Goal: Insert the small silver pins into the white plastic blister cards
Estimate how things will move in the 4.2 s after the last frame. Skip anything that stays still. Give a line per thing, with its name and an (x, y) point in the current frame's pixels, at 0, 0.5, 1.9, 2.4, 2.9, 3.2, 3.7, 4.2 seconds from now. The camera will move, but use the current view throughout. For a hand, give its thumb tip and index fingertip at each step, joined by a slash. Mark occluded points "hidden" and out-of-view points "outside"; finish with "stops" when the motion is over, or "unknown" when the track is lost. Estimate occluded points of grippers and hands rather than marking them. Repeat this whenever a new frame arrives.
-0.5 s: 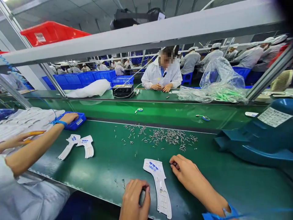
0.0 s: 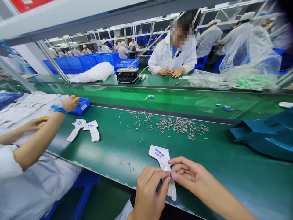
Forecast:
white plastic card with blue print: (163, 161) (164, 166) outside stops
white plastic card with blue print: (93, 130) (93, 130) (90, 127) (115, 138) (162, 159) (167, 183) stops
left hand: (166, 177)/(171, 177) (170, 185)/(165, 165) (105, 136)/(100, 130) unknown
right hand: (169, 173)/(167, 169) (171, 173)/(173, 181) (192, 110)/(189, 109) (209, 135)/(203, 133) (203, 136)/(201, 138) (184, 148)/(182, 148) (182, 147)/(180, 147) (181, 143)/(179, 148)

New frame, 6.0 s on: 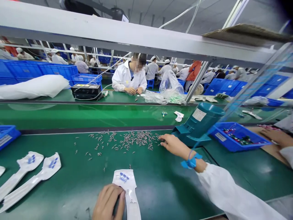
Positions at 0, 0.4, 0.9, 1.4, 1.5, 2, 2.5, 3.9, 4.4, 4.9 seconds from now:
white plastic card with blue print: hidden (129, 191) (128, 185) (130, 194) (130, 194) (130, 194) (130, 194) (125, 194) (124, 204) (124, 204)
small silver pin: hidden hidden hidden hidden hidden hidden hidden hidden (134, 190) (128, 185)
right hand: (163, 143)/(160, 143) (160, 147)/(159, 149) (156, 148)/(154, 150) (142, 168)/(142, 170) (140, 166)/(140, 167) (153, 150)/(153, 150) (135, 197)/(135, 202) (135, 200)/(135, 199) (137, 189)/(139, 196) (126, 182)/(126, 187)

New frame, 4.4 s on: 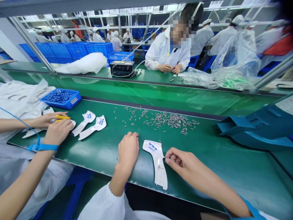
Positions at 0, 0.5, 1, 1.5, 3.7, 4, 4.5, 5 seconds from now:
white plastic card with blue print: (157, 160) (157, 160) (157, 157) (157, 156) (206, 97) stops
white plastic card with blue print: (95, 127) (95, 127) (95, 127) (95, 127) (151, 149) (154, 156) (154, 159) (154, 160)
small silver pin: (164, 158) (160, 152) (162, 163) (162, 165) hidden hidden hidden hidden
left hand: (136, 137)/(139, 137) (157, 154)/(159, 153) (164, 176)/(163, 160) (164, 177)/(163, 164) (157, 169)/(165, 164) (157, 171)/(154, 151) (161, 174)/(158, 155) (158, 175)/(157, 155)
right hand: (167, 158)/(168, 164) (160, 149)/(157, 153) (162, 163)/(165, 169) (162, 164)/(165, 171) (203, 128)/(199, 131) (168, 154)/(167, 160) (156, 165)/(160, 174) (158, 166)/(156, 172)

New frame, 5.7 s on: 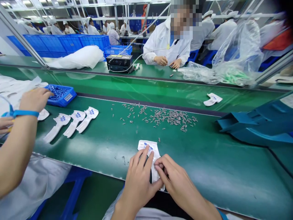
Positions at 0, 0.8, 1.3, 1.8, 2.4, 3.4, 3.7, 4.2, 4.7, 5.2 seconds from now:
left hand: (157, 172)/(155, 153) (153, 177)/(148, 155) (139, 169)/(142, 170) (150, 168)/(155, 159) (150, 167)/(155, 159) (149, 166)/(154, 160) (149, 164)/(154, 158) (152, 166)/(156, 162) (159, 170)/(158, 161) (166, 174)/(160, 155)
right hand: (158, 166)/(156, 170) (166, 129)/(162, 129) (169, 152)/(168, 155) (157, 164)/(157, 168) (158, 162)/(158, 169) (157, 164)/(158, 167) (158, 162)/(159, 164) (157, 163)/(153, 168) (158, 162)/(158, 170) (161, 161)/(163, 169)

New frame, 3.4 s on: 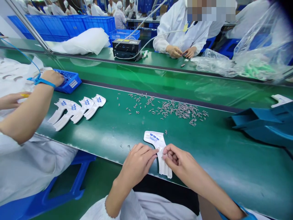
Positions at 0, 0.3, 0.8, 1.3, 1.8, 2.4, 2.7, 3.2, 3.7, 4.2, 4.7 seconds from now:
white plastic card with blue print: (160, 150) (160, 149) (159, 144) (159, 144) (161, 149) (163, 148) (160, 143) (188, 112) outside stops
left hand: (155, 156)/(160, 151) (155, 154)/(161, 149) (160, 156)/(165, 153) (168, 161)/(169, 152) (171, 165)/(167, 146) (168, 162)/(167, 146) (162, 160)/(166, 145) (157, 151)/(160, 135) (152, 146)/(158, 142) (156, 150)/(160, 145) (156, 149)/(160, 146)
right hand: (163, 155)/(163, 157) (164, 152)/(166, 155) (167, 154)/(161, 158) (168, 152)/(166, 160) (168, 152)/(169, 160) (166, 153)/(168, 154) (161, 155)/(163, 152) (180, 113)/(178, 114) (205, 103)/(197, 100) (211, 114)/(204, 112) (213, 121)/(207, 119)

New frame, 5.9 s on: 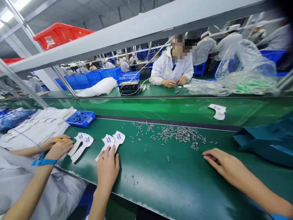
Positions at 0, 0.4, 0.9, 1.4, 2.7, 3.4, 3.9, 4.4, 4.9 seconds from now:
white plastic card with blue print: (117, 141) (146, 161) (162, 168) (161, 166) (163, 170) stops
white plastic card with blue print: (107, 144) (132, 165) (136, 170) stops
left hand: (116, 154)/(115, 146) (150, 185)/(145, 166) (171, 197)/(171, 180) (162, 183)/(167, 183) (168, 190)/(163, 171) (169, 192)/(164, 173) (165, 190)/(169, 188) (169, 192)/(166, 176) (169, 192)/(167, 177)
right hand: (206, 158)/(203, 157) (202, 159)/(199, 157) (186, 173)/(187, 177) (164, 178)/(165, 181) (207, 147)/(202, 143) (186, 172)/(183, 171) (166, 186)/(167, 187) (168, 177)/(164, 173) (170, 177)/(167, 175)

